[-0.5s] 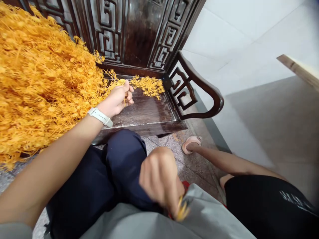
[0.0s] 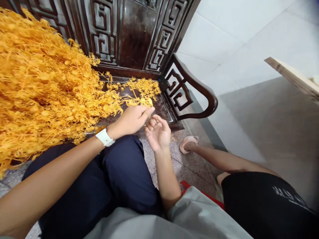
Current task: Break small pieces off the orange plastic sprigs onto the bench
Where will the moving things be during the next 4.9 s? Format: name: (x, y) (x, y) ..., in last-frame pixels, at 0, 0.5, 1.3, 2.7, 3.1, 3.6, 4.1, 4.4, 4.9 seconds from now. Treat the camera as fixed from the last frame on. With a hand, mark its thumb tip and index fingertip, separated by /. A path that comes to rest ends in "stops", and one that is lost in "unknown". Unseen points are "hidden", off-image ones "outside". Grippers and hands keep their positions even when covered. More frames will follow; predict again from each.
orange plastic sprig: (140, 102) (145, 110) (134, 94) (159, 134) (141, 124) (154, 118) (158, 114) (152, 108) (149, 104)
left hand: (153, 109)/(148, 120) (157, 122)/(149, 131) (147, 98)/(142, 112) (150, 130)/(141, 137) (139, 114)/(133, 121) (144, 109)/(148, 112) (150, 112)/(151, 115) (158, 112)/(157, 106) (147, 106)/(147, 107)
right hand: (158, 117)/(156, 117) (162, 114)/(165, 118) (198, 171)/(194, 170) (188, 113)/(184, 119) (164, 95)/(160, 98) (161, 108)/(161, 103) (162, 106)/(161, 102) (160, 108)/(159, 104) (158, 110)/(162, 100)

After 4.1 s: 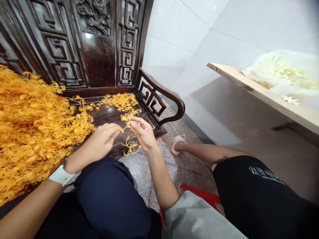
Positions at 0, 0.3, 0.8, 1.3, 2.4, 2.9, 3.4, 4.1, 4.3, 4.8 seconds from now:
orange plastic sprig: (130, 133) (121, 129) (116, 126) (130, 125) (123, 135) (84, 117) (80, 118) (111, 131) (106, 133) (81, 132)
left hand: (121, 133)/(124, 135) (128, 132)/(128, 125) (116, 128)/(118, 128) (120, 139)/(127, 122) (135, 140)/(125, 146) (99, 116)/(97, 117) (92, 116)/(91, 117) (113, 132)/(110, 133) (108, 137)/(109, 136) (94, 125)/(93, 126)
right hand: (131, 124)/(130, 120) (128, 128)/(126, 125) (124, 132)/(126, 121) (126, 130)/(124, 133) (129, 130)/(132, 136) (128, 162)/(131, 164) (118, 140)/(117, 142) (107, 135)/(111, 137) (108, 136)/(111, 141) (103, 157)/(107, 159)

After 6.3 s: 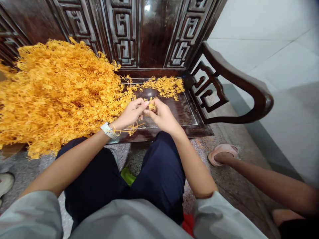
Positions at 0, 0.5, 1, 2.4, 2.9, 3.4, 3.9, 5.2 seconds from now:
orange plastic sprig: (141, 115) (127, 109) (133, 108) (131, 104) (140, 108) (148, 103) (162, 106) (144, 109)
left hand: (152, 101)/(144, 109) (137, 93)/(130, 100) (150, 97)/(145, 102) (142, 91)/(138, 97) (153, 102)/(147, 108) (150, 94)/(152, 108) (150, 116)/(154, 109) (142, 91)/(141, 100)
right hand: (143, 110)/(147, 109) (135, 162)/(135, 154) (154, 88)/(157, 95) (155, 144)/(152, 143) (151, 97)/(150, 103) (168, 84)/(168, 92) (186, 75)/(185, 85) (140, 114)/(141, 110)

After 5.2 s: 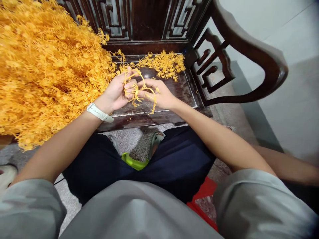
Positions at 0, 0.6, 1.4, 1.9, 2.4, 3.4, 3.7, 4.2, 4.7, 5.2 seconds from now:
orange plastic sprig: (139, 90) (137, 102) (144, 92) hidden hidden hidden hidden hidden hidden hidden
orange plastic sprig: hidden hidden hidden hidden hidden (130, 66) (129, 68) (126, 82) (126, 77) (126, 59)
left hand: (135, 68)/(136, 79) (145, 81)/(140, 92) (142, 79)/(142, 81) (149, 91)/(145, 90) (117, 81)/(115, 77) (125, 79)/(123, 70) (121, 76)/(117, 69) (112, 71)/(113, 75) (110, 68)/(110, 72) (107, 60)/(104, 72)
right hand: (135, 95)/(136, 92) (154, 76)/(166, 76) (146, 87)/(151, 92) unknown

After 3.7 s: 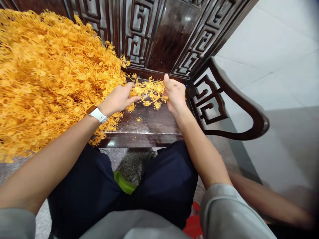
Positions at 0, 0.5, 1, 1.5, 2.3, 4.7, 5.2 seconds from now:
orange plastic sprig: (148, 93) (143, 105) (145, 100) (148, 86) (135, 94) (157, 92) (162, 99)
left hand: (138, 98)/(134, 90) (132, 92)/(129, 95) (132, 91)/(129, 93) (133, 85)/(126, 93) (112, 69)/(115, 75) (127, 70)/(129, 83) (138, 111)/(146, 95)
right hand: (164, 70)/(168, 88) (147, 112)/(158, 113) (157, 112)/(164, 112) (159, 93)/(162, 96) (144, 107)/(147, 109) (198, 63)/(180, 85) (190, 60)/(182, 80)

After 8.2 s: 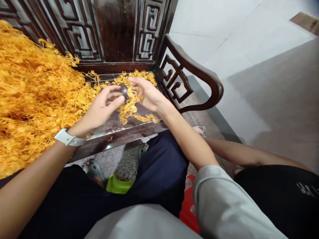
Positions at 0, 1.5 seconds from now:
orange plastic sprig: (133, 108) (99, 110)
left hand: (123, 101)/(120, 91) (98, 92)/(93, 100)
right hand: (126, 74)/(131, 86) (133, 81)/(139, 74)

